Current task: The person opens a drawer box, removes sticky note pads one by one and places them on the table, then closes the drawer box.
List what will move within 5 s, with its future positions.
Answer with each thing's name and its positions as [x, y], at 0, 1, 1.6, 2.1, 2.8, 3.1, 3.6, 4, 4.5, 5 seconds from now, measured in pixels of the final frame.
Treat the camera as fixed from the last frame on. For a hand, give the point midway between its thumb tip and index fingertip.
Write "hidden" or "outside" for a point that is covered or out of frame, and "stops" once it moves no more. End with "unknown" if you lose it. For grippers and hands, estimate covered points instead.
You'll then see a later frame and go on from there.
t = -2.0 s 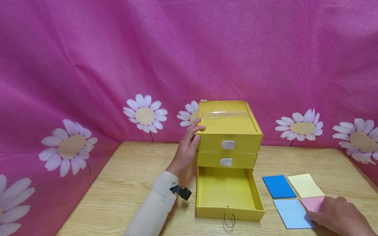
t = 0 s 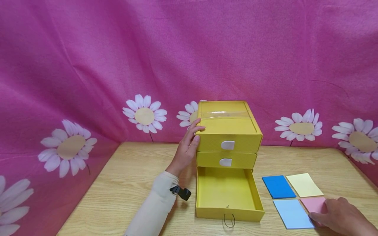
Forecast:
right hand: [314, 215] [314, 214] [310, 200] [295, 197] [278, 198] [271, 202] [260, 207] [248, 211] [237, 216] [231, 223]

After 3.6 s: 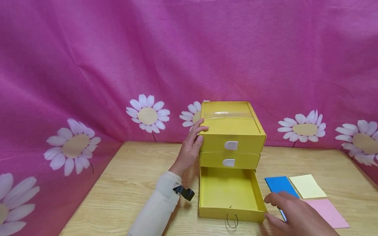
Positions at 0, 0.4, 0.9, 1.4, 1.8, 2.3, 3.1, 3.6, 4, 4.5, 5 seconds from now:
right hand: [264, 207] [252, 212] [240, 216] [234, 224] [232, 226] [233, 229] [230, 226] [230, 224] [229, 223] [229, 220] [230, 216]

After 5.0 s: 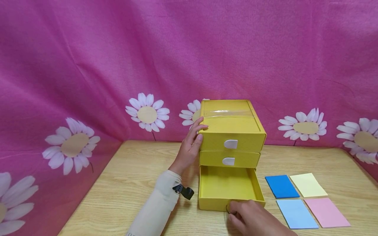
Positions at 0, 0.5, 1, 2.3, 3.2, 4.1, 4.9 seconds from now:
yellow drawer with wire loop handle: [231, 189] [230, 187] [230, 185] [230, 181] [228, 178] [228, 175] [228, 173]
right hand: [230, 215] [228, 210] [229, 204] [228, 193] [227, 188] [228, 182] [227, 181]

